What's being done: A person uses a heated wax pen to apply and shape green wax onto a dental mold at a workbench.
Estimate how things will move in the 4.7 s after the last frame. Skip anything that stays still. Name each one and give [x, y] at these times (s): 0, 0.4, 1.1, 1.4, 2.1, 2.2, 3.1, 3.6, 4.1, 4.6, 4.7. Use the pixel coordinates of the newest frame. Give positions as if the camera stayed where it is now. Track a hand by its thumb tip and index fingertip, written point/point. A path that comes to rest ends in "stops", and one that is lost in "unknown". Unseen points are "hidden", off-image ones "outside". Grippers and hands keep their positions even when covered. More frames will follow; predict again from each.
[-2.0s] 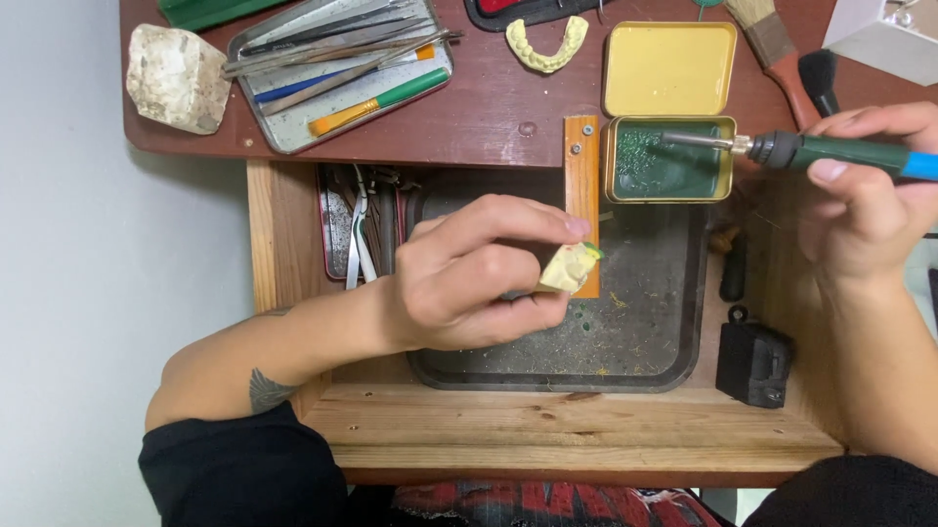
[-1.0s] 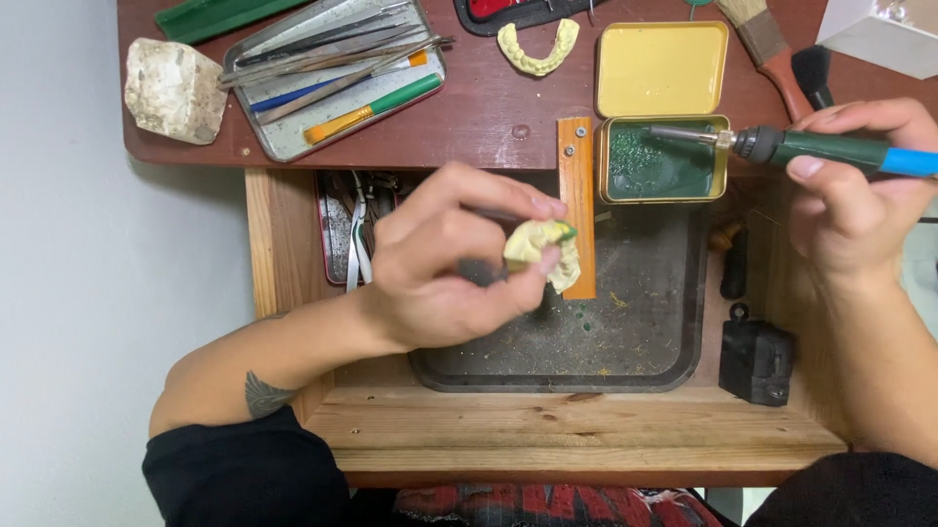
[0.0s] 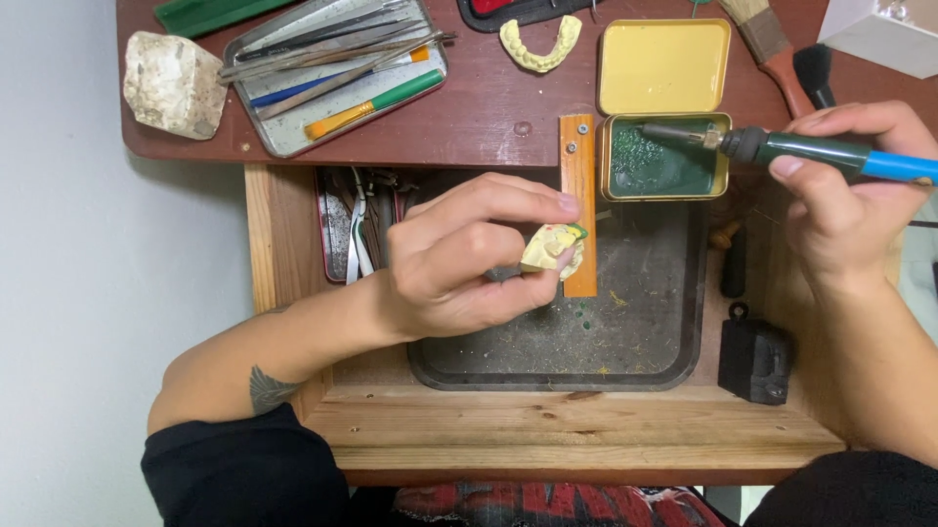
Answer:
yellow plaster dental mold with green wax tooth: [554, 249] [554, 264] [551, 276] stops
green and blue heated wax pen: [775, 149] [845, 239] [782, 295] [782, 294] [783, 295] [783, 294] [786, 297] stops
left hand: [568, 259]/[524, 262] [573, 265]/[522, 272] [576, 276]/[528, 283] [575, 276]/[527, 283] [574, 279]/[523, 285] stops
right hand: [783, 156]/[822, 136] [848, 279]/[895, 219] [778, 324]/[839, 289] [777, 326]/[838, 293] [776, 325]/[839, 295] [776, 326]/[839, 295] [779, 326]/[844, 299] [781, 328]/[845, 301] [783, 327]/[848, 301] stops

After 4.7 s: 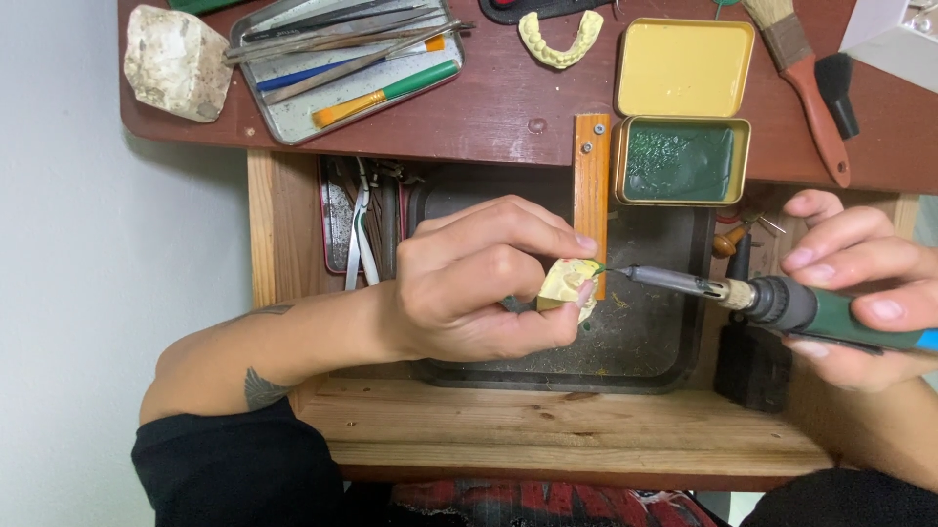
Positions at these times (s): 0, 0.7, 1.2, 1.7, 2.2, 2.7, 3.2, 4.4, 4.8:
yellow plaster dental mold with green wax tooth: [569, 284] [565, 275] [562, 269] [559, 257] [570, 260] [579, 250] [603, 281] [613, 314] [612, 308]
green and blue heated wax pen: [808, 309] [855, 268] [858, 266] [858, 266] [865, 265] [873, 251] [881, 237] [886, 235] [878, 231]
left hand: [596, 288]/[536, 293] [575, 247]/[518, 237] [573, 239]/[516, 231] [570, 229]/[514, 225] [574, 238]/[538, 218] [573, 240]/[543, 220] [595, 322]/[567, 304] [599, 339]/[558, 344] [580, 335]/[565, 338]
right hand: [798, 339]/[873, 314] [849, 316]/[924, 265] [855, 312]/[926, 264] [853, 313]/[926, 263] [862, 312]/[932, 265] [869, 297]/[935, 247] [874, 284]/[937, 234] [878, 281]/[937, 227] [876, 274]/[934, 221]

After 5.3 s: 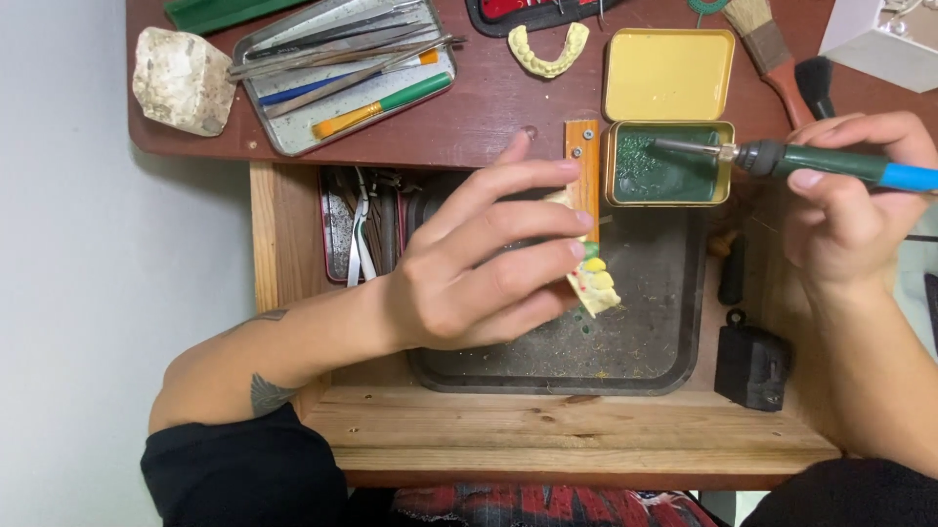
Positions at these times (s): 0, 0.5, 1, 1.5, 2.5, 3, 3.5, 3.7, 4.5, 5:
yellow plaster dental mold with green wax tooth: [583, 261] [566, 240] [578, 263] [576, 294] [591, 329] stops
green and blue heated wax pen: [793, 160] [782, 165] [781, 167] [876, 269] [818, 326] stops
left hand: [588, 285]/[577, 248] [596, 276]/[558, 234] [598, 291]/[576, 259] [587, 331]/[589, 284] [588, 357]/[592, 318] stops
right hand: [802, 178]/[834, 148] [788, 172]/[823, 153] [790, 174]/[827, 153] [885, 303]/[892, 237] [839, 357]/[864, 308] [827, 359]/[864, 307] stops

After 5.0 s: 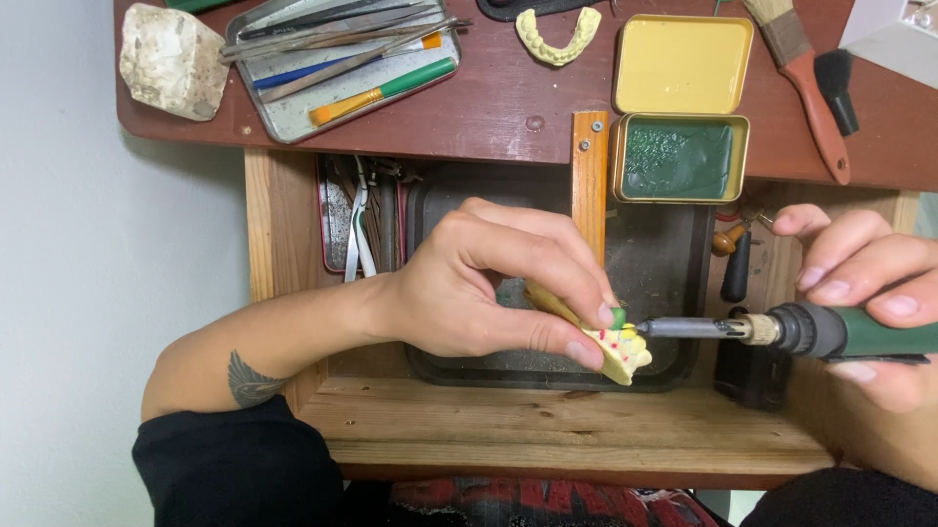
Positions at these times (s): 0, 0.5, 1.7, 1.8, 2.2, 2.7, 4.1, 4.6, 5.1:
yellow plaster dental mold with green wax tooth: [596, 335] [595, 337] [561, 210] [553, 203] [553, 196] [547, 203] [586, 253] [585, 266] [587, 269]
green and blue heated wax pen: [835, 331] [844, 329] [811, 159] [806, 157] [800, 159] [801, 160] [848, 308] [841, 307] [837, 311]
left hand: [595, 363]/[599, 327] [593, 367]/[598, 327] [572, 229]/[558, 181] [571, 223]/[556, 178] [570, 213]/[558, 166] [570, 240]/[542, 176] [593, 290]/[611, 157] [594, 301]/[611, 198] [593, 295]/[623, 187]
right hand: [843, 362]/[886, 315] [855, 362]/[896, 314] [820, 173]/[854, 143] [815, 172]/[847, 145] [812, 169]/[845, 145] [811, 165]/[846, 145] [853, 345]/[909, 289] [849, 346]/[896, 287] [847, 346]/[896, 292]

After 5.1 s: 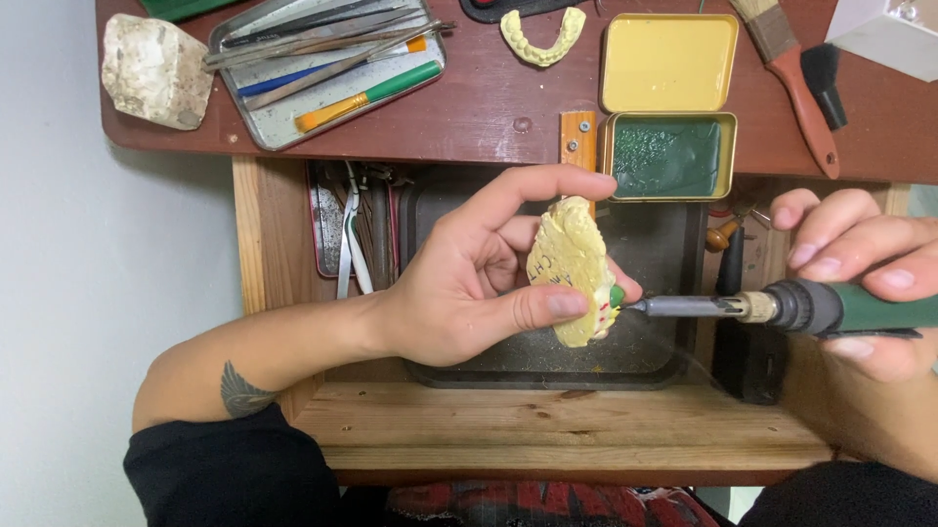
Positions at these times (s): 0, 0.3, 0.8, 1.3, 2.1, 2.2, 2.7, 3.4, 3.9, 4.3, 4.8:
yellow plaster dental mold with green wax tooth: [573, 272] [576, 271] [574, 272] [574, 272] [574, 273] [573, 274] [573, 273] [573, 273] [574, 274] [588, 264] [571, 226]
green and blue heated wax pen: [828, 307] [827, 307] [823, 307] [822, 306] [821, 306] [822, 305] [826, 306] [821, 304] [824, 303] [867, 202] [788, 162]
left hand: [579, 299]/[607, 189] [580, 300]/[606, 187] [583, 301]/[605, 187] [581, 305]/[604, 186] [581, 306]/[606, 190] [580, 307]/[605, 190] [580, 304]/[605, 189] [580, 305]/[605, 188] [580, 307]/[606, 191] [586, 306]/[608, 203] [584, 263]/[570, 167]
right hand: [839, 342]/[885, 287] [835, 343]/[884, 285] [830, 342]/[882, 284] [827, 342]/[880, 282] [828, 341]/[877, 285] [828, 338]/[879, 284] [830, 343]/[882, 287] [822, 339]/[878, 286] [829, 340]/[883, 284] [878, 245]/[910, 182] [796, 170]/[833, 146]

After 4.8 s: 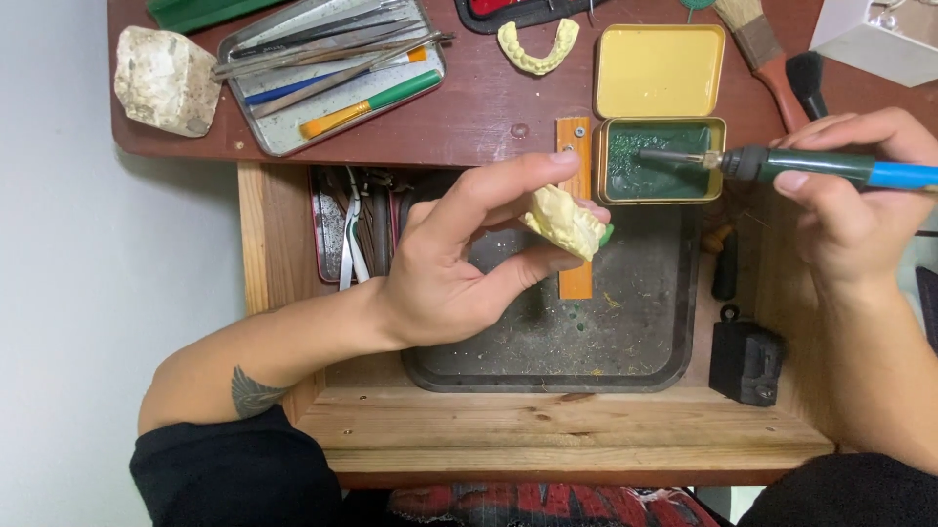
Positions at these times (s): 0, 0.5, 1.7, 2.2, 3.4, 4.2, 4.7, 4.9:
yellow plaster dental mold with green wax tooth: [566, 224] [563, 223] [566, 245] [568, 249] [569, 255] stops
green and blue heated wax pen: [775, 165] [771, 162] [821, 288] [814, 290] stops
left hand: [578, 260]/[563, 168] [578, 259]/[556, 166] [579, 293]/[550, 184] [582, 295]/[559, 187] [583, 303]/[559, 193] stops
right hand: [783, 174]/[818, 150] [785, 166]/[814, 150] [826, 325]/[868, 267] [817, 326]/[866, 271] stops

